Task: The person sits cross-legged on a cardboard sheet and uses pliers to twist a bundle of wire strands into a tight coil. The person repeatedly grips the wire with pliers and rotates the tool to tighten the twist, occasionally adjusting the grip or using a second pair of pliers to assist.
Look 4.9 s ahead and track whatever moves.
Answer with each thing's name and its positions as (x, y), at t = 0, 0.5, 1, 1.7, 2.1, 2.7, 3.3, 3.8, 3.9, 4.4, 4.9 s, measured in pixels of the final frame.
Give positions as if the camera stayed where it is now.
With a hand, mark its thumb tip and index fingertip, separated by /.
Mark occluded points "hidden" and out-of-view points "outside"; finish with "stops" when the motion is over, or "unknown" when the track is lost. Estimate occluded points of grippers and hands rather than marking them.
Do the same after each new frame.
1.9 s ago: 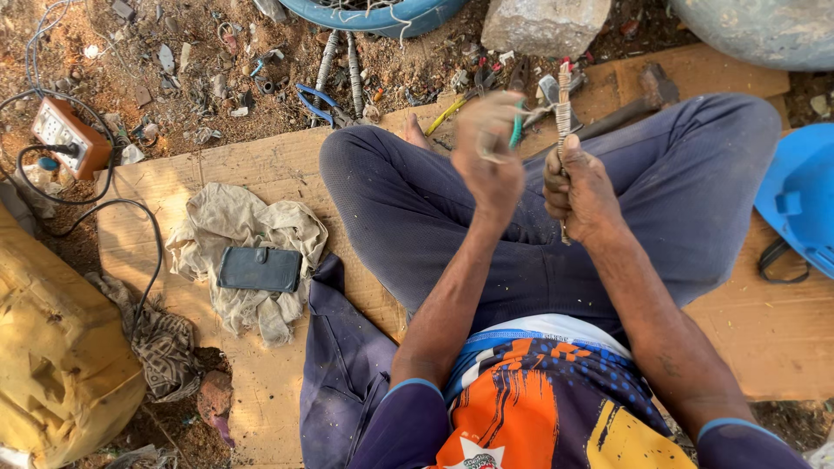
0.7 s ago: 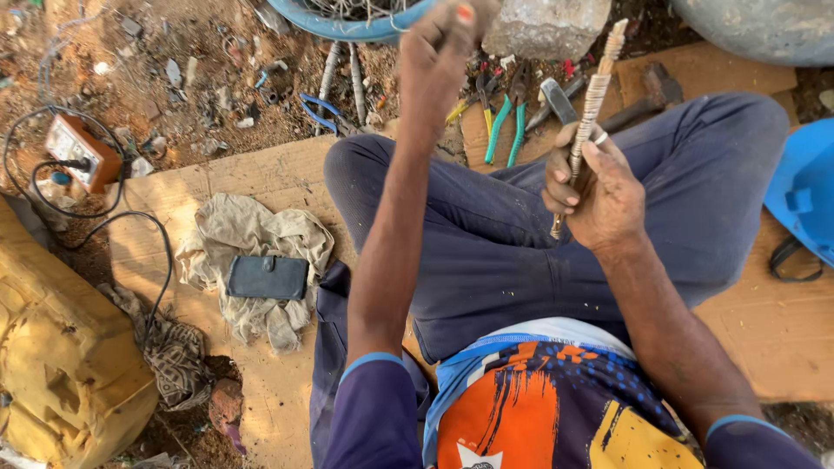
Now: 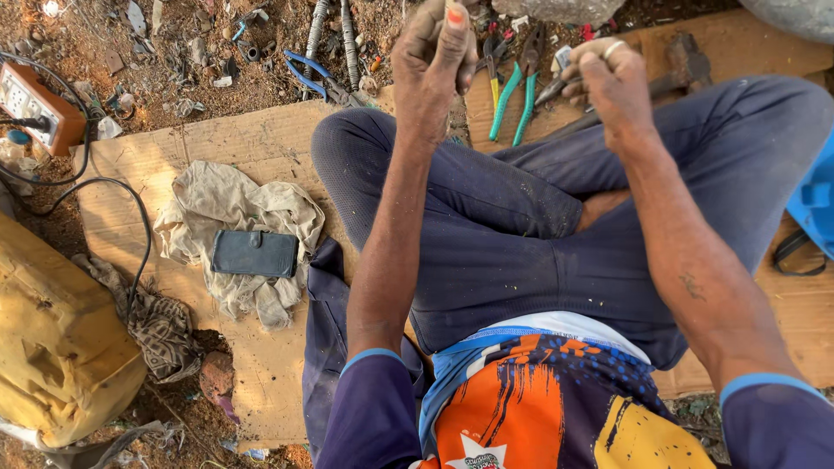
coiled wire bundle: (457, 91) (510, 32) (506, 31) (451, 28) (484, 51) (464, 131) (477, 165) (448, 166) (469, 185) (518, 65) (580, 102)
green-handled pliers: (521, 83) (531, 84) (540, 84) (541, 40) (649, 39) (697, 75) (711, 138) (636, 193) (636, 222) (573, 143) hidden
left hand: (453, 31)/(467, 5) (508, 53)/(514, 17) (500, 58)/(502, 25) (454, 40)/(448, 8) (501, 56)/(497, 9) (504, 138)/(516, 113) (524, 179)/(531, 152) (528, 199)/(522, 190) (531, 219)/(528, 213) (521, 82)/(525, 48) (578, 118)/(576, 91)
right hand: (585, 62)/(572, 61) (499, 110)/(530, 72) (532, 85)/(538, 89) (535, 88)/(537, 50) (605, 94)/(601, 53) (749, 76)/(733, 5) (729, 129)/(729, 85) (676, 217)/(671, 185) (659, 260)/(648, 247) (557, 158)/(538, 165) (629, 79)/(604, 75)

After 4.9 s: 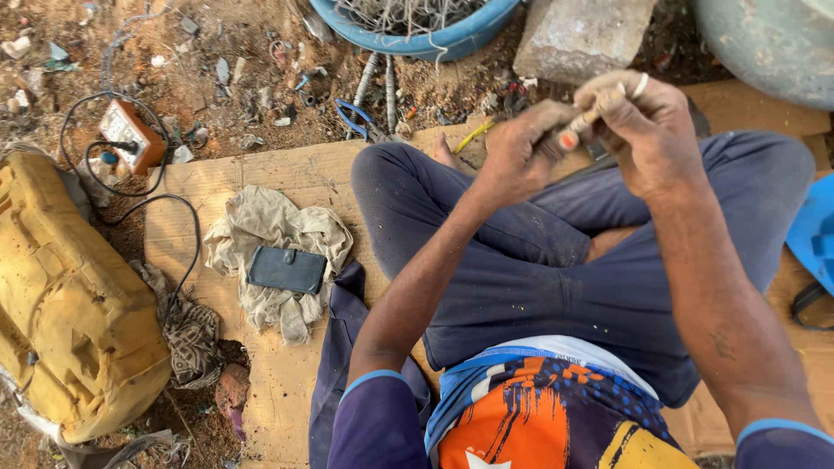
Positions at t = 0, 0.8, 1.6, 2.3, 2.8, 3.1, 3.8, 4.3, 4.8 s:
coiled wire bundle: (580, 125) (581, 136) (594, 131) (584, 173) (565, 130) (577, 125) (584, 165) (578, 189) (607, 172)
loose wire strand: hidden hidden hidden hidden hidden hidden (647, 120) (559, 139) (700, 120)
left hand: (579, 140)/(578, 119) (593, 141)/(600, 123) (604, 116)/(603, 99) (592, 122)/(615, 135) (632, 148)/(590, 91) (615, 154)/(611, 144) (533, 85)/(544, 69) (549, 122)/(556, 123) (552, 80)/(561, 59)
right hand: (616, 103)/(598, 102) (638, 132)/(628, 143) (597, 170)/(588, 169) (591, 190)/(562, 198) (581, 185)/(601, 166) (581, 175)/(586, 173) (594, 176)/(582, 200) (593, 191)/(576, 217) (615, 175)/(598, 199)

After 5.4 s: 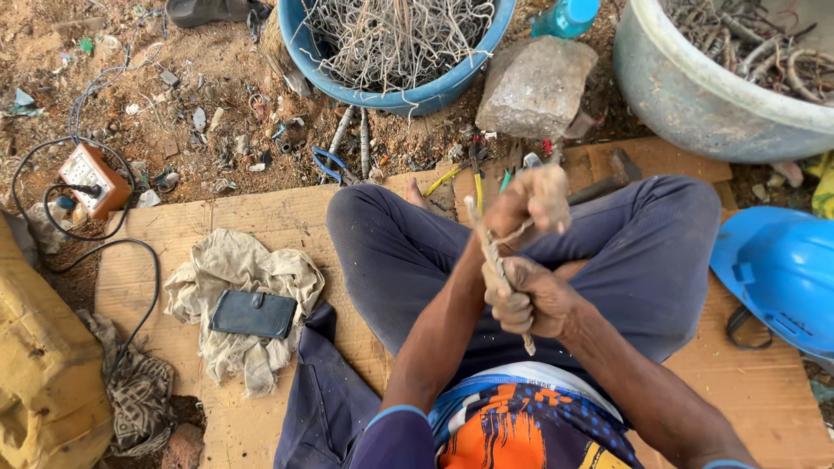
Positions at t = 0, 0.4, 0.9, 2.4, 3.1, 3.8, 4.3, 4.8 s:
coiled wire bundle: (499, 274) (553, 180) (522, 217) (527, 188) (541, 184) (530, 187) (508, 162) (619, 180)
loose wire strand: (519, 232) (622, 135) (495, 121) (508, 148) (477, 125) (467, 118) (600, 184) (429, 167)
left hand: (527, 179)/(526, 186) (454, 128)/(464, 111) (504, 151)/(503, 148) (501, 134)/(498, 129) (511, 140)/(511, 129) (487, 129)/(500, 130) (542, 198)/(554, 189) (432, 153)/(443, 154)
right hand: (520, 266)/(516, 291) (556, 188)/(548, 210) (546, 210)/(533, 236) (533, 196)/(522, 209) (548, 190)/(531, 205) (532, 193)/(519, 207) (527, 191)/(532, 195) (618, 196)/(590, 210)

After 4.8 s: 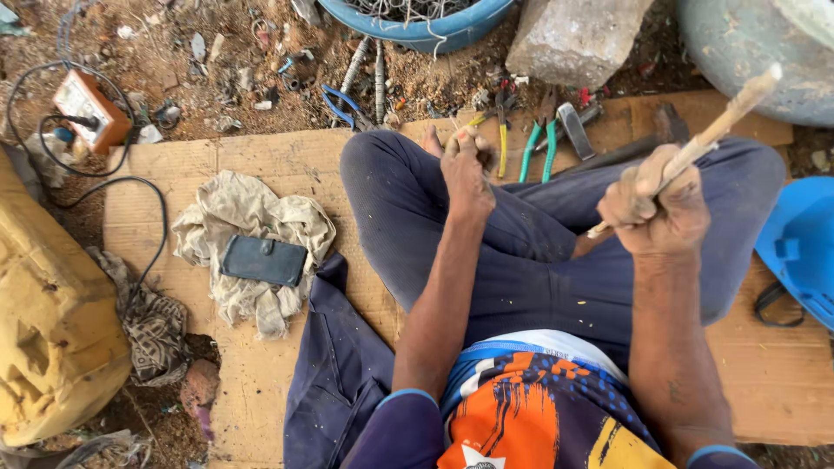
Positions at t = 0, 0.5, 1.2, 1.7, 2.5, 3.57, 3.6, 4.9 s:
coiled wire bundle: (684, 156) (607, 146) (454, 133) (456, 127) (484, 137) (443, 131) (445, 131) (490, 121)
green-handled pliers: (542, 133) (542, 133) (542, 133) (542, 133) (593, 205) (538, 172) (537, 169) (547, 225)
yellow-handled cutters: (495, 117) (495, 117) (495, 117) (495, 117) (495, 117) (495, 117) (495, 117) (703, 188)
left hand: (463, 113)/(476, 114) (512, 23)/(527, 12) (459, 127)/(472, 124) (458, 136)/(460, 114) (474, 144)/(491, 121) (442, 139)/(446, 113) (444, 139)/(448, 114) (487, 141)/(490, 107)
right hand: (680, 175)/(644, 189) (613, 155)/(585, 152) (595, 135)/(579, 134) (529, 144)/(551, 137) (583, 205)/(567, 176) (548, 183)/(559, 183) (551, 177)/(563, 174) (647, 169)/(673, 108)

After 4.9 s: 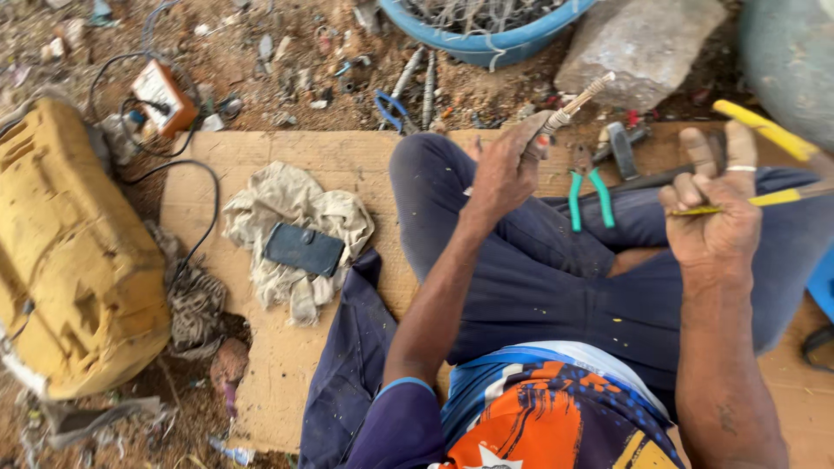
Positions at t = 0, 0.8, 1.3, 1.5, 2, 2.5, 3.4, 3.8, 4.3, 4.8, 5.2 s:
coiled wire bundle: (545, 128) (561, 165) (585, 174) (581, 178) (599, 191) (584, 178) (614, 179) (614, 178) (616, 186) (598, 190) (569, 196)
yellow-handled cutters: (788, 169) (742, 206) (711, 185) (704, 186) (703, 189) (686, 198) (686, 196) (701, 190) (707, 190) (697, 184) (646, 216)
left hand: (540, 146)/(546, 113) (554, 185)/(586, 142) (598, 179)/(595, 149) (597, 183)/(596, 151) (580, 206)/(610, 161) (594, 185)/(595, 156) (616, 195)/(617, 181) (610, 195)/(612, 180) (614, 202)/(612, 180) (595, 208)/(594, 187) (577, 205)/(573, 187)
right hand: (705, 184)/(736, 127) (722, 205)/(766, 170) (720, 186)/(744, 168) (716, 186)/(738, 169) (693, 181)/(705, 173) (670, 201)/(707, 171) (703, 189)/(722, 170) (719, 189)/(737, 167) (746, 190)/(746, 169) (726, 178)/(746, 157) (634, 241)/(633, 242)

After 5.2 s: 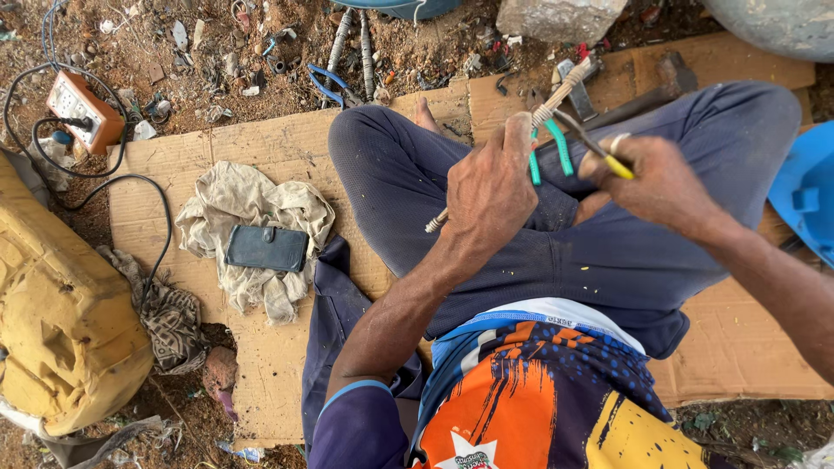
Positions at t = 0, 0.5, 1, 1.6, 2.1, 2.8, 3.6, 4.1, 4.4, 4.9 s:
coiled wire bundle: (519, 138) (502, 154) (502, 173) (501, 189) (528, 220) (500, 178) (489, 132) (478, 123) (525, 152) (532, 166)
yellow-handled cutters: (597, 146) (654, 125) (621, 131) (596, 150) (613, 170) (605, 164) (630, 104) (529, 79) stops
left hand: (528, 146)/(521, 127) (500, 170)/(518, 133) (499, 185)/(522, 169) (514, 195)/(521, 200) (537, 215)/(521, 244) (502, 185)/(518, 174) (503, 136)/(511, 118) (497, 128)/(497, 105) (533, 159)/(535, 149) (521, 183)/(522, 169)
right hand: (595, 174)/(595, 175) (667, 152)/(682, 109) (698, 119)/(681, 89) (678, 133)/(657, 101) (681, 141)/(658, 110) (662, 166)/(651, 141) (630, 123)/(637, 93) (579, 84)/(591, 41) (555, 141)/(536, 132) (571, 169)/(564, 161)

